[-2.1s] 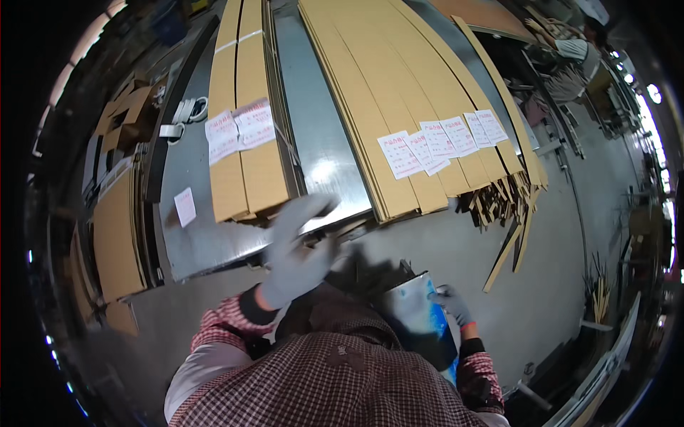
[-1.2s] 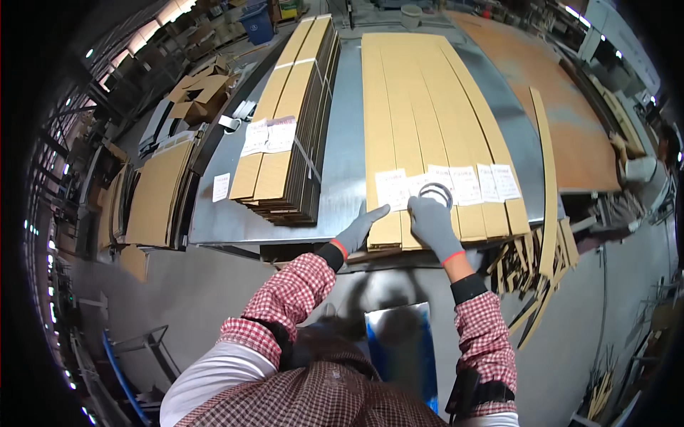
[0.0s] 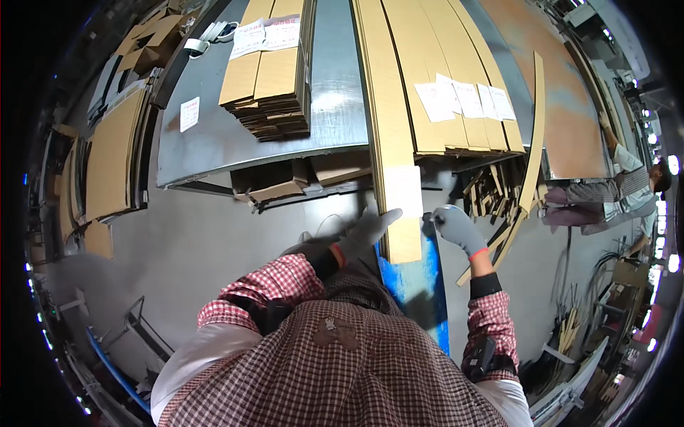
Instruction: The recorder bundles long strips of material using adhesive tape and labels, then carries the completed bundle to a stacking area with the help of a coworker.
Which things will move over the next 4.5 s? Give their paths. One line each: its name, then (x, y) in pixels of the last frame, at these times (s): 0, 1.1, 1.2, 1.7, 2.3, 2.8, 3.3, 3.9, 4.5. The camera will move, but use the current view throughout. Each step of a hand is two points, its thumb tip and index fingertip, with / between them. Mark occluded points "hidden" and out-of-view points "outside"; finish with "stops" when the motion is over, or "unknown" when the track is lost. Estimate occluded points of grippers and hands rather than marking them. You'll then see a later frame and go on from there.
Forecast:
roll of white tape: (430, 222) (365, 216) (359, 215) (415, 215) (428, 211) (408, 231) (420, 225) (431, 220) (429, 181)
first labeled bundle of tan strips: (387, 101) (377, 96) (377, 83) (391, 93) (393, 103) (404, 167) (404, 189) (403, 197) (406, 205)
left hand: (401, 213)/(397, 204) (372, 208)/(378, 207) (355, 206)/(364, 205) (415, 221)/(415, 212) (411, 205)/(408, 183) (401, 237)/(403, 190) (389, 219)/(396, 216) (416, 221)/(419, 214) (398, 170)/(365, 151)
right hand: (438, 225)/(435, 220) (395, 204)/(409, 185) (377, 214)/(409, 190) (416, 225)/(423, 208) (429, 211)/(424, 210) (407, 250)/(390, 235) (405, 200)/(402, 197) (430, 222)/(445, 201) (419, 184)/(419, 182)

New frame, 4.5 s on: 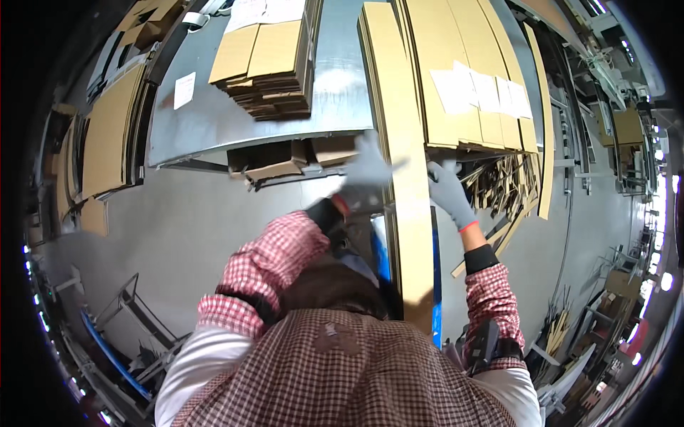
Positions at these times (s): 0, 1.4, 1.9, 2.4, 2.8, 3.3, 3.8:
roll of white tape: (436, 174) (345, 205) (436, 191) (493, 219) (497, 195) (418, 366) hidden
first labeled bundle of tan strips: (409, 197) (419, 281) (424, 269) (427, 262) (441, 261) (424, 327) (355, 354)
single narrow tan strip: (545, 112) (545, 112) (545, 112) (545, 112) (546, 104) (519, 79) (519, 79)
left hand: (404, 161)/(371, 137) (359, 219)/(366, 217) (420, 211)/(422, 194) (420, 202)/(418, 199) (415, 222)/(427, 195) (372, 253)/(417, 247) (277, 306)/(326, 293)
right hand: (425, 177)/(425, 175) (396, 216)/(432, 177) (431, 201)/(434, 190) (512, 213)/(502, 213) (512, 186)/(510, 187) (428, 361)/(420, 347) (383, 359)/(386, 340)

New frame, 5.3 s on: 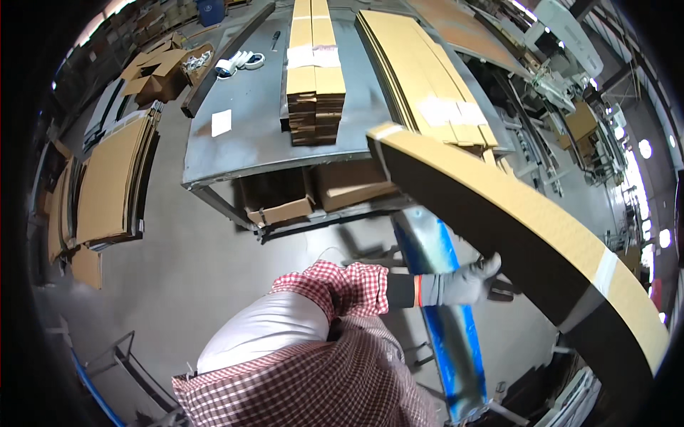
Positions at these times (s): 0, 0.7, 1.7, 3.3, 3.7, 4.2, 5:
roll of white tape: hidden hidden hidden (449, 189) (458, 183) (450, 171) (446, 195)
first labeled bundle of tan strips: (545, 251) (364, 81) (340, 82) stops
second labeled bundle of tan strips: (398, 75) (398, 75) (403, 80) (420, 128) (431, 114) (418, 125) (413, 136)
left hand: (493, 254)/(519, 267) (309, 206)/(314, 215) (416, 128)/(409, 128) (435, 210)/(424, 196) (440, 200)/(424, 159) (424, 189)/(401, 172) (393, 200)/(394, 185)
right hand: (608, 390)/(607, 393) (369, 183)/(397, 177) (456, 202)/(460, 203) (439, 201)/(435, 199) (463, 196)/(447, 184) (447, 173)/(454, 162) (442, 199)/(437, 196)

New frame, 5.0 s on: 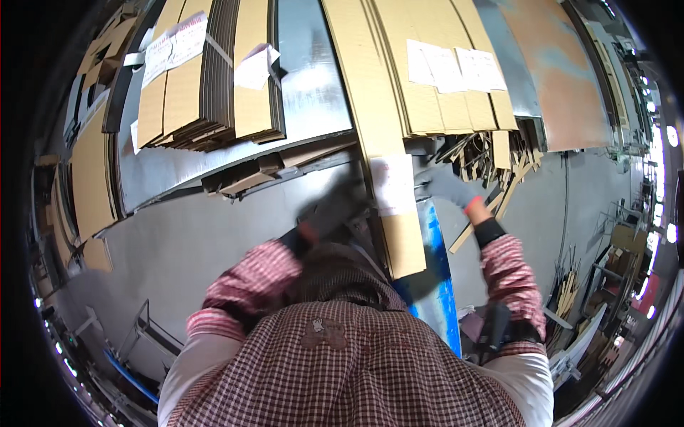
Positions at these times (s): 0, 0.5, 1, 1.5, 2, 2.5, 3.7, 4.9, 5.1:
roll of white tape: (424, 186) (345, 218) (437, 203) (426, 177) (439, 230) (399, 255) (423, 211) (430, 241) (447, 183)
second labeled bundle of tan strips: (374, 107) (378, 106) (371, 91) (374, 95) (388, 146) (398, 197) (409, 211) (424, 271) (424, 271)
left hand: (348, 194)/(350, 171) (360, 212)/(365, 196) (421, 204)/(423, 191) (418, 207)/(411, 199) (402, 236)/(391, 212) (400, 263)/(395, 212) (424, 213)/(418, 191) (362, 262)/(369, 221) (358, 216)/(358, 190)
right hand: (417, 192)/(412, 184) (389, 215)/(421, 183) (419, 217)/(419, 194) (421, 189)/(420, 187) (444, 243)/(438, 237) (403, 277)/(374, 261) (418, 228)/(421, 209) (426, 248)/(405, 235) (441, 188)/(435, 181)

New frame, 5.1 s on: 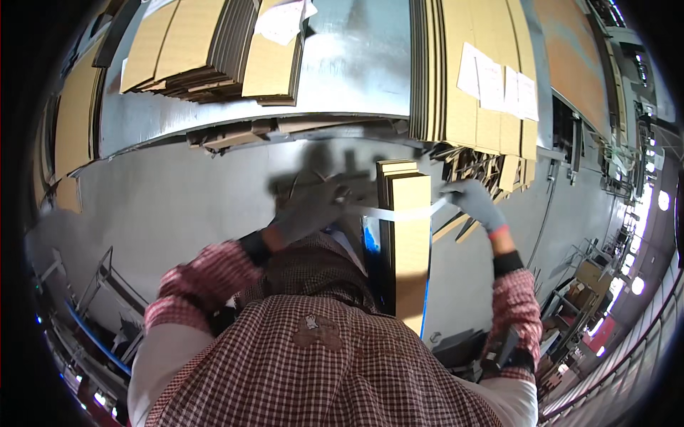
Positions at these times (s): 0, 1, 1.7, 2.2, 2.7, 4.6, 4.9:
roll of white tape: (451, 194) (429, 210) (391, 361) (383, 378) hidden hidden (382, 147)
second labeled bundle of tan strips: (409, 272) (410, 267) (408, 288) (370, 339) (295, 328) outside outside
left hand: (356, 207)/(361, 180) (420, 210)/(422, 193) (380, 218)/(412, 221) (292, 296)/(322, 275) (302, 350)/(318, 322) unknown
right hand: (444, 198)/(439, 189) (421, 228)/(428, 214) (388, 362)/(388, 341) (387, 377)/(395, 369) (292, 321)/(317, 306) (312, 156)/(343, 136) (354, 156)/(363, 136)

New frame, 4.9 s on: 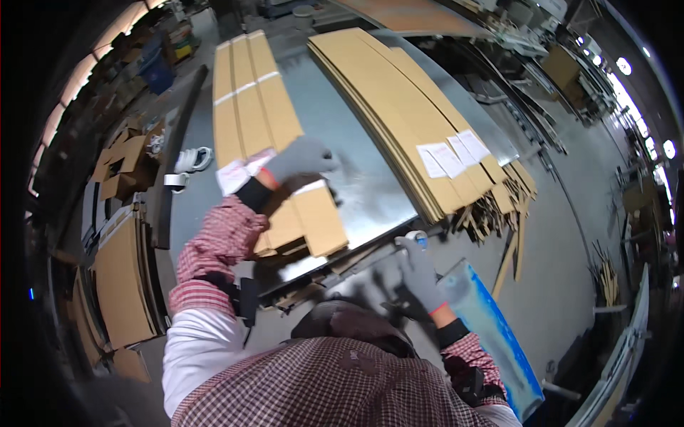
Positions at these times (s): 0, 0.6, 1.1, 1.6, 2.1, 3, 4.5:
roll of white tape: (415, 241) hidden hidden (498, 141) (462, 159) (489, 160) hidden
third labeled bundle of tan strips: (390, 112) (383, 126) (384, 134) (382, 136) (388, 132) (420, 187) (432, 198)
single narrow tan strip: (454, 117) (454, 117) (455, 120) (464, 120) (477, 135) stops
left hand: (331, 170)/(325, 159) (422, 177)/(406, 184) (424, 179)/(405, 188) (420, 180)/(409, 186) (423, 177)/(424, 180) (463, 253)/(447, 249) (444, 270)/(441, 271)
right hand: (401, 256)/(400, 242) (487, 245)/(491, 243) (475, 152)/(478, 158) (477, 154)/(480, 157) (456, 177)/(452, 172) (476, 182)/(473, 178) (467, 235)/(468, 227)

